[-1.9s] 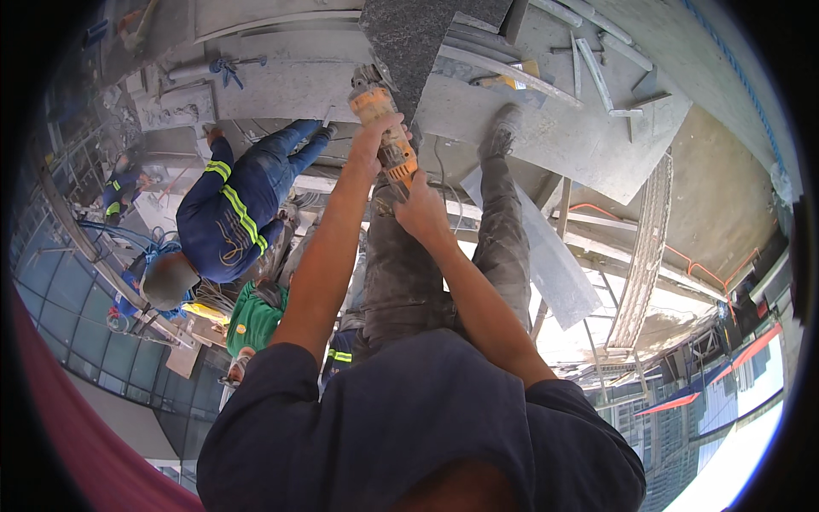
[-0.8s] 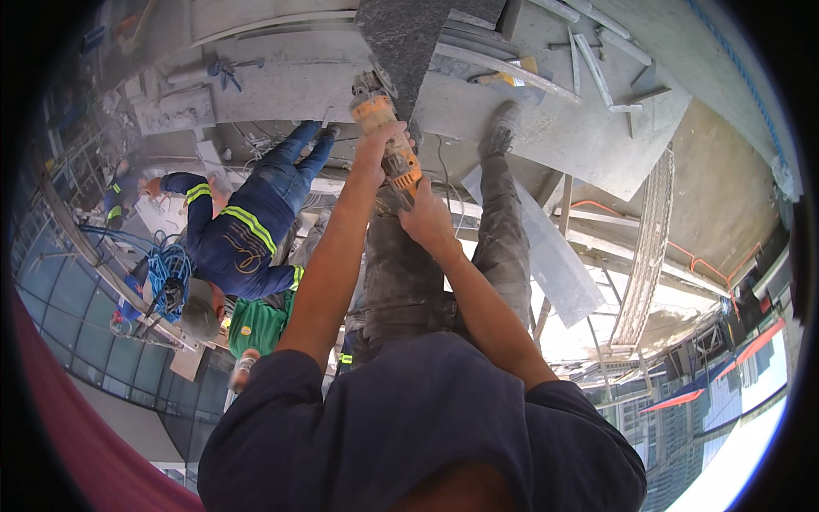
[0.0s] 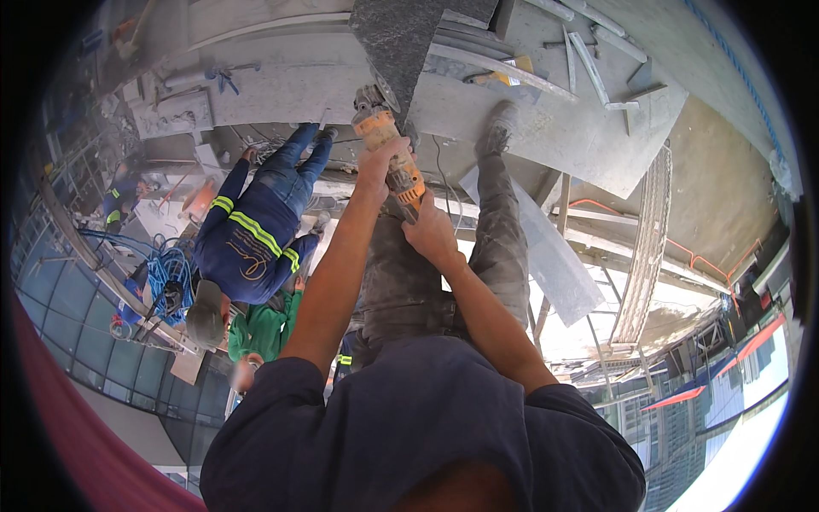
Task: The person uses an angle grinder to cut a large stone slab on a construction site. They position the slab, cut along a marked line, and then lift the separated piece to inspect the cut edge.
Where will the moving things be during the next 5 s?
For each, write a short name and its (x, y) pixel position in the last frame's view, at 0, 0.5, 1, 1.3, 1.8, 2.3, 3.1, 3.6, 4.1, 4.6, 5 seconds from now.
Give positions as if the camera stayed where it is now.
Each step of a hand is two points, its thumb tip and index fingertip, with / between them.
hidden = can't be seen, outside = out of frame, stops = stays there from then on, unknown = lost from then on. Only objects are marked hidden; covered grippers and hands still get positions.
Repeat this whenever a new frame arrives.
orange angle grinder: (389, 152) (381, 134) (387, 151) (389, 155) (381, 134) (389, 156) (382, 136) (391, 157) (385, 141) (389, 151) (392, 157)
left hand: (404, 141)/(401, 139) (395, 121)/(394, 122) (403, 139)/(400, 137) (405, 142)/(401, 140) (394, 121)/(393, 123) (406, 144)/(402, 142) (396, 124)/(394, 125) (407, 145)/(404, 143) (400, 129)/(399, 129) (405, 139)/(402, 138) (408, 146)/(405, 144)
right hand: (407, 223)/(427, 197) (398, 207)/(420, 175) (407, 222)/(426, 196) (408, 224)/(428, 196) (398, 208)/(421, 175) (409, 227)/(429, 199) (401, 209)/(420, 183) (411, 227)/(431, 197) (403, 214)/(422, 189) (408, 220)/(428, 190) (412, 227)/(432, 200)

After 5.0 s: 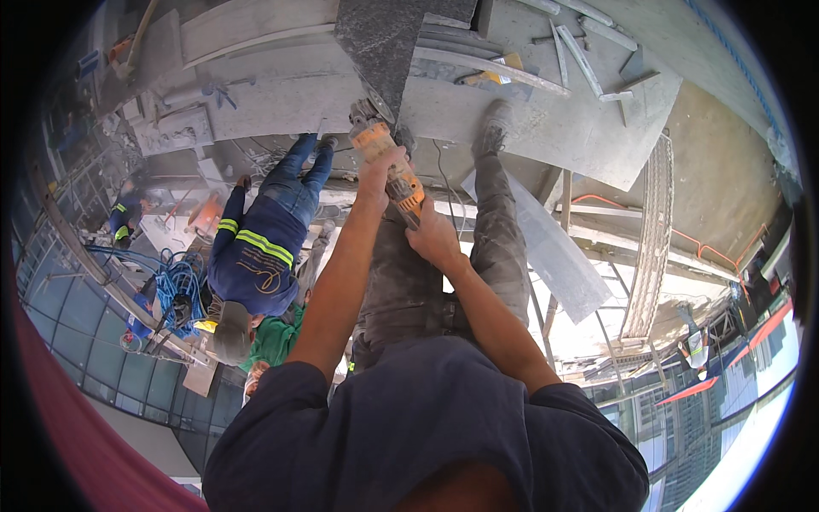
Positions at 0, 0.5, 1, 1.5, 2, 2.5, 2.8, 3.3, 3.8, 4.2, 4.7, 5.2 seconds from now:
orange angle grinder: (385, 161) (378, 146) (390, 165) (383, 151) (391, 168) (386, 156) (382, 150) (392, 167) (389, 160) (385, 155) (394, 171) (396, 172)
left hand: (400, 150)/(397, 149) (393, 133)/(390, 134) (404, 154)/(400, 151) (397, 137)/(394, 138) (405, 155)/(401, 153) (399, 142)/(397, 142) (395, 137)/(393, 137) (406, 155)/(403, 154) (403, 147)/(399, 146) (399, 143)/(396, 143) (408, 161)/(405, 159) (409, 161)/(407, 160)
right hand: (410, 230)/(428, 202) (401, 216)/(419, 189) (410, 232)/(429, 204) (404, 219)/(422, 192) (414, 234)/(432, 207) (407, 223)/(425, 197) (404, 219)/(422, 193) (413, 235)/(432, 206) (409, 227)/(428, 200) (406, 223)/(424, 195) (416, 239)/(433, 211) (416, 239)/(434, 208)

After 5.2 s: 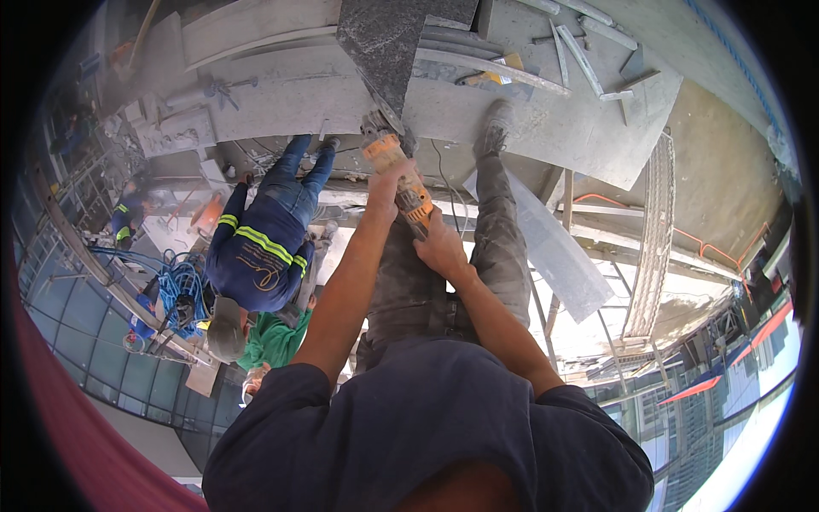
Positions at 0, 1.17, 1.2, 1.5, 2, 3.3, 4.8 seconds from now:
orange angle grinder: (397, 173) (395, 169) (395, 169) (395, 173) (393, 167) (365, 172) (609, 74)
left hand: (410, 163)/(408, 161) (409, 159)/(406, 158) (408, 157)/(405, 157) (407, 161)/(404, 159) (405, 155)/(403, 153) (379, 160)/(373, 156) (426, 105)/(418, 92)
right hand: (418, 240)/(435, 209) (417, 238)/(434, 209) (416, 237)/(434, 208) (417, 238)/(435, 209) (414, 232)/(432, 202) (407, 237)/(420, 190) (575, 107)/(574, 112)

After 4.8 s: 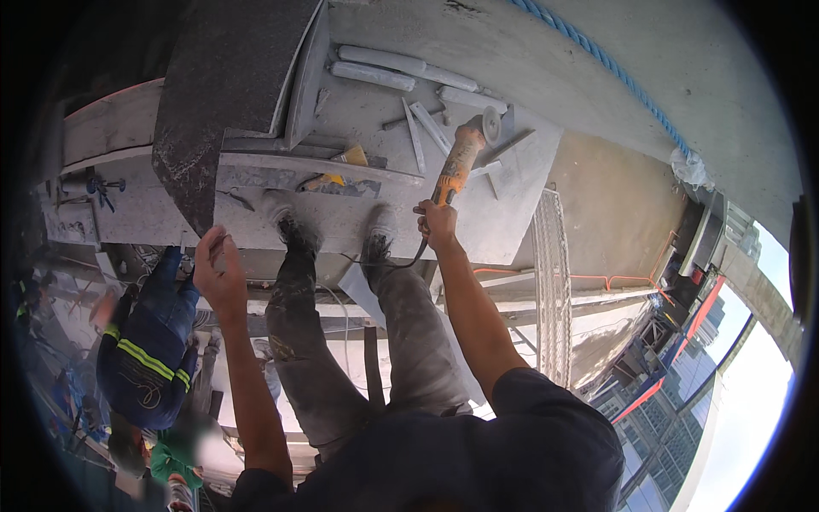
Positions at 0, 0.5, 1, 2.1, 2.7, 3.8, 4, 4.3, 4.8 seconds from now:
orange angle grinder: (461, 156) (475, 161) (486, 218) (479, 209) (454, 216) stops
dark notched stone slab: (237, 58) (237, 58) (237, 58) (237, 58) (232, 49) (211, 45) (192, 77) (181, 97) (181, 113)
left hand: (228, 240)/(220, 226) (223, 146)/(213, 126) (205, 168)/(192, 150) (188, 220)/(192, 223) (185, 207)/(202, 214) (162, 224)/(172, 220) (152, 247)/(161, 245) (146, 264)/(156, 264) (148, 274)/(155, 274)
right hand: (422, 203)/(421, 208) (440, 195)/(439, 199) (453, 211)/(452, 214) (444, 194)/(435, 199) (372, 110)/(379, 112) (238, 94)/(251, 105) (215, 136)/(226, 142) (204, 168)/(215, 173) (202, 189)/(214, 193)

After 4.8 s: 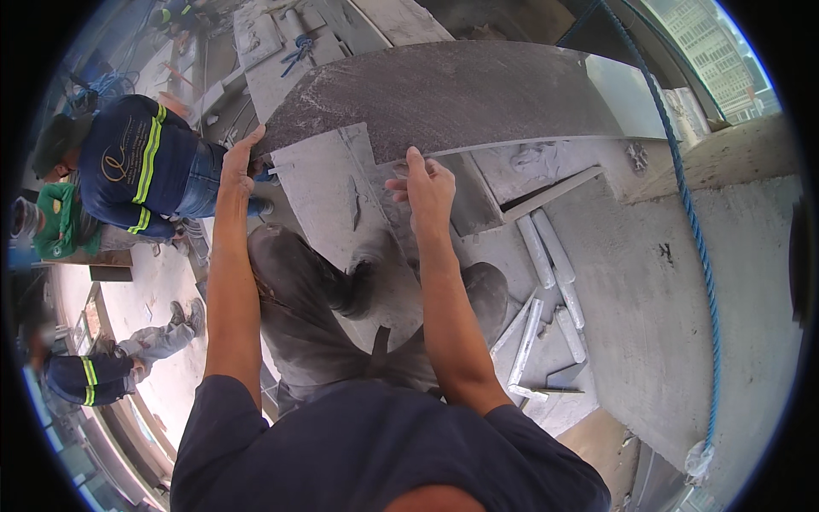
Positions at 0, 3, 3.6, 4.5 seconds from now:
dark notched stone slab: (461, 96) (466, 129) (470, 133) (533, 93)
long narrow grey strip: (436, 231) (436, 231) (451, 233) (460, 238)
left hand: (262, 125)/(259, 138) (532, 82)/(518, 35) (319, 140)/(321, 104) (344, 133)/(351, 112)
right hand: (411, 151)/(403, 167) (559, 338)/(563, 331) (488, 322)/(496, 297) (504, 303)/(514, 291)

